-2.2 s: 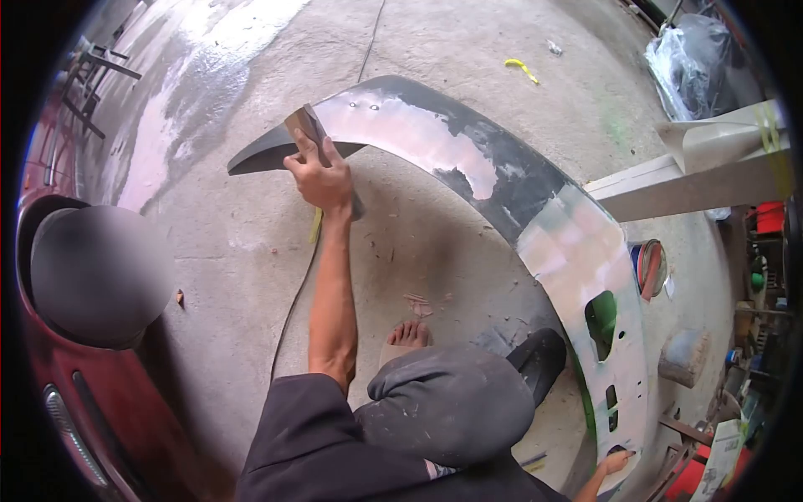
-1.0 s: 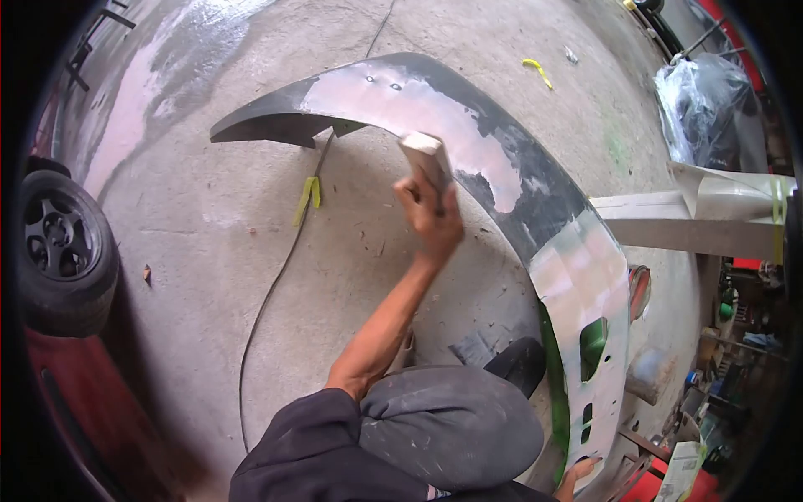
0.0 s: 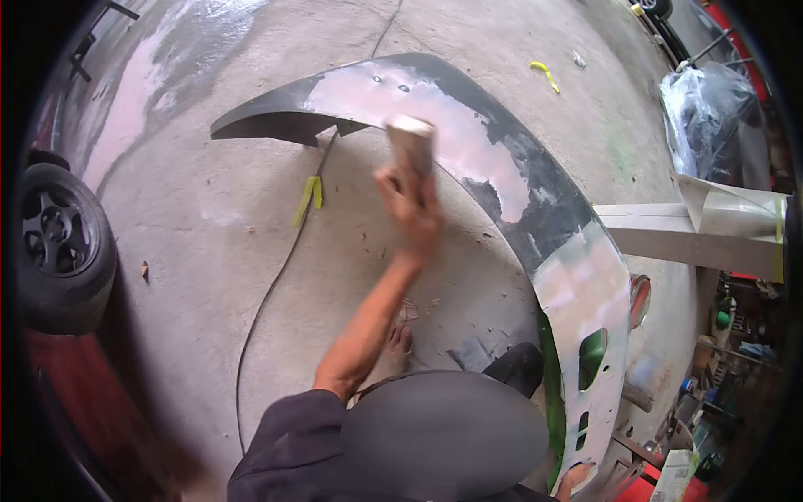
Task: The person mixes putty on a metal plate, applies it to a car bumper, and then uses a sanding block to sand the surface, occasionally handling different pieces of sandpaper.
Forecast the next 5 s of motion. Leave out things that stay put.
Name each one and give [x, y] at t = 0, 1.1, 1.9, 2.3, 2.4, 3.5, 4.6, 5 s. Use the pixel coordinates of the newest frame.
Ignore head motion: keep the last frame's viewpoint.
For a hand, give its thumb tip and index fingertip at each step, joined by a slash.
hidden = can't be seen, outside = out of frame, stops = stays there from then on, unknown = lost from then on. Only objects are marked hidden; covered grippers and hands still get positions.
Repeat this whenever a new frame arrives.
sanding block wrapped in sandpaper: [412, 166] [408, 95] [556, 258] [575, 321] [603, 293] [611, 400] [624, 338] [620, 324]
car bumper patched with pink putty: [592, 402] [567, 401] [564, 406] [555, 411] [553, 414] [579, 405] stops
left hand: [426, 172]/[395, 143] [435, 108]/[424, 78] [557, 258]/[586, 239] [568, 321]/[604, 318] [591, 306]/[620, 297] [605, 403]/[626, 398] [628, 344]/[643, 324] [633, 328]/[639, 305]

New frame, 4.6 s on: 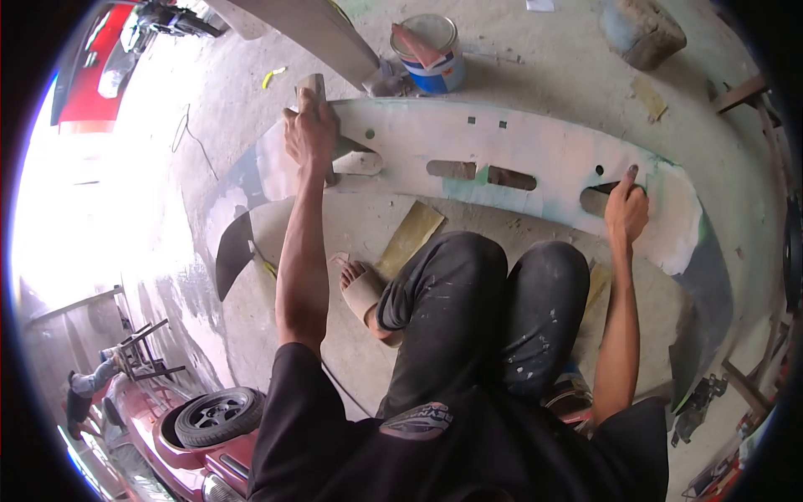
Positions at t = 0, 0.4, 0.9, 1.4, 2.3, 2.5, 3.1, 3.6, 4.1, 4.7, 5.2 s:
sanding block wrapped in sandpaper: [316, 125] [294, 138] [269, 144] [260, 158] [473, 130] [461, 140] [442, 152] [476, 156] [636, 213] [591, 218] [560, 218]
left hand: [336, 111]/[318, 95] [307, 117]/[293, 111] [281, 123]/[268, 121] [261, 139]/[243, 134] [482, 155]/[505, 142] [469, 159]/[492, 147] [458, 165]/[486, 156] [492, 171]/[515, 155] [627, 242]/[658, 251] [587, 238]/[626, 245] [564, 233]/[599, 241]
right hand: [631, 166]/[621, 193] [631, 166]/[619, 195] [633, 166]/[614, 196] [634, 166]/[615, 193] [635, 165]/[619, 190] [638, 167]/[619, 192] [645, 173]/[617, 189] [703, 242]/[699, 233] [718, 263]/[728, 262] stops

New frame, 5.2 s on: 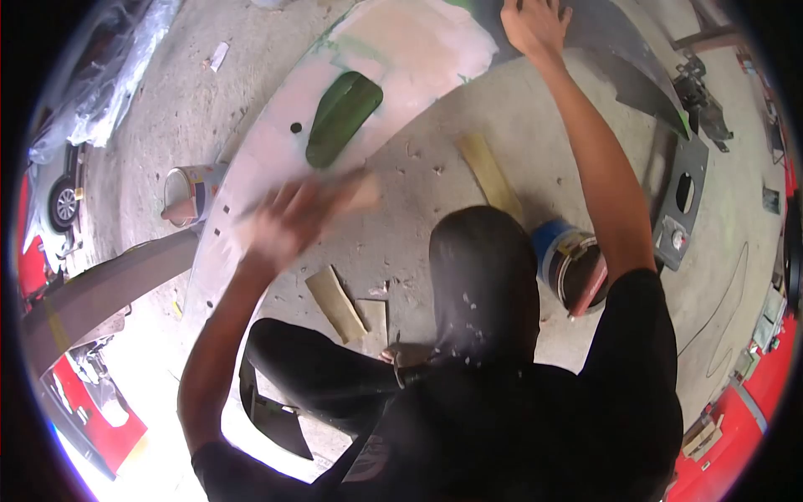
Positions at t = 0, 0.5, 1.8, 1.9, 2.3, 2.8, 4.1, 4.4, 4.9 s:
sanding block wrapped in sandpaper: [307, 211] [308, 205] [236, 243] [242, 166] [229, 254] [230, 256] [222, 278] [230, 229] [234, 202]
car bumper patched with pink putty: [247, 230] [246, 232] [252, 232] [244, 234] [251, 230] [253, 229] [270, 221] [276, 209] [269, 206]
left hand: [338, 203]/[358, 170] [335, 201]/[353, 167] [255, 241]/[250, 211] [272, 169]/[276, 135] [250, 248]/[243, 221] [247, 251]/[237, 221] [239, 276]/[229, 257] [241, 235]/[233, 220] [261, 213]/[253, 191]

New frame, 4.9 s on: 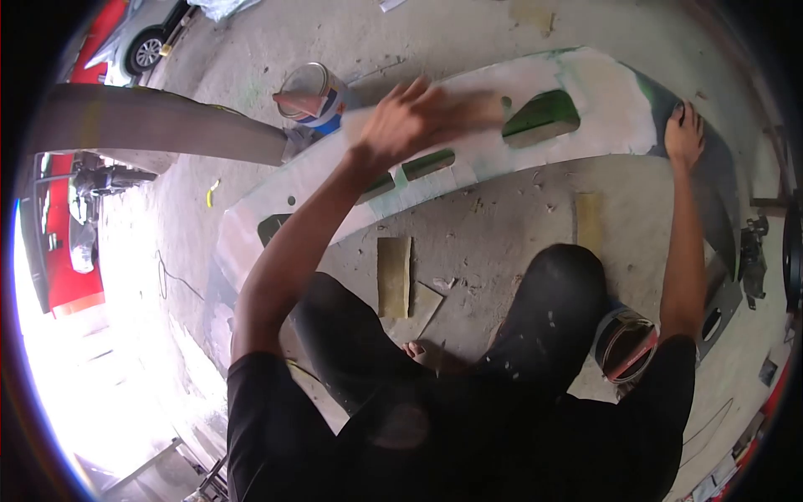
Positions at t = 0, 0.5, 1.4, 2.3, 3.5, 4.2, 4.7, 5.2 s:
sanding block wrapped in sandpaper: [424, 118] [451, 129] [345, 218] [571, 56] [548, 56] [438, 102] [474, 84] [256, 187]
car bumper patched with pink putty: [389, 152] [385, 157] [376, 155] [381, 152] [372, 152] [381, 155] [398, 151] [413, 148]
left hand: [445, 145]/[450, 122] [476, 157]/[502, 133] [362, 222]/[380, 197] [583, 80]/[602, 60] [562, 78]/[580, 57] [463, 118]/[471, 86] [503, 106]/[475, 86] [267, 170]/[244, 156]

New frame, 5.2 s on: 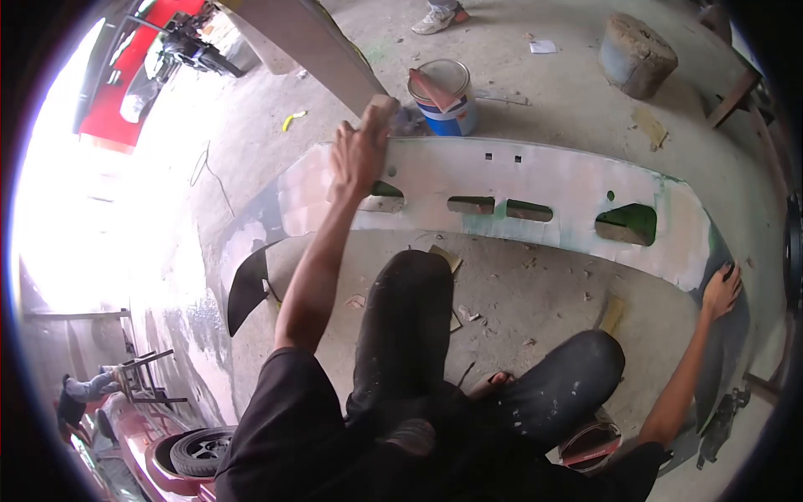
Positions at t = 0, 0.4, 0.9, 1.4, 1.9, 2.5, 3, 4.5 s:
sanding block wrapped in sandpaper: [369, 141] [362, 155] [307, 165] [315, 148] [316, 157] [322, 214] [313, 214] [274, 207]
car bumper patched with pink putty: [502, 184] [509, 180] [517, 190] [509, 188] [507, 187] [507, 188] [511, 182] [519, 180]
left hand: [387, 133]/[373, 107] [375, 155]/[367, 125] [321, 160]/[308, 138] [326, 142]/[316, 123] [329, 157]/[321, 133] [329, 202]/[318, 178] [325, 208]/[313, 184] [284, 201]/[268, 186]

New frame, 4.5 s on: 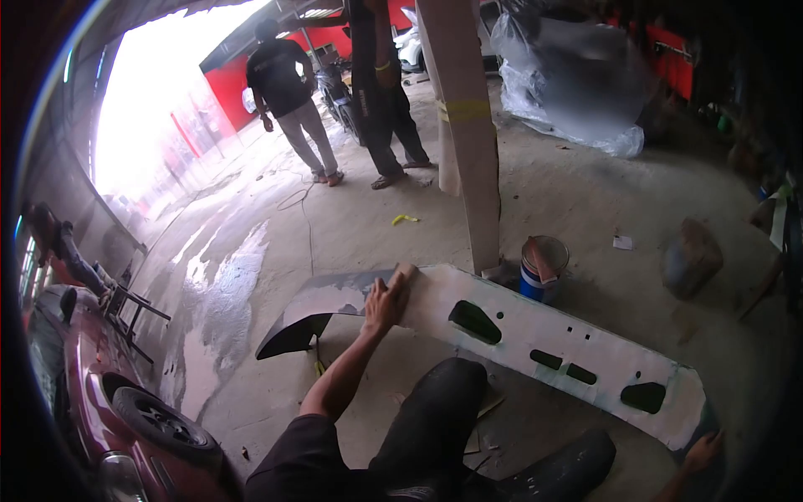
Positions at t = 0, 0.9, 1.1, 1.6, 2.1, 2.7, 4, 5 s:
sanding block wrapped in sandpaper: [395, 292] [386, 287] [380, 284] [381, 296] [389, 303] [431, 313] [455, 310] [493, 291]
left hand: [406, 293]/[400, 273] [395, 287]/[387, 268] [390, 285]/[381, 267] [389, 297]/[381, 279] [393, 299]/[389, 282] [437, 308]/[438, 288] [467, 309]/[466, 285] [502, 291]/[512, 270]

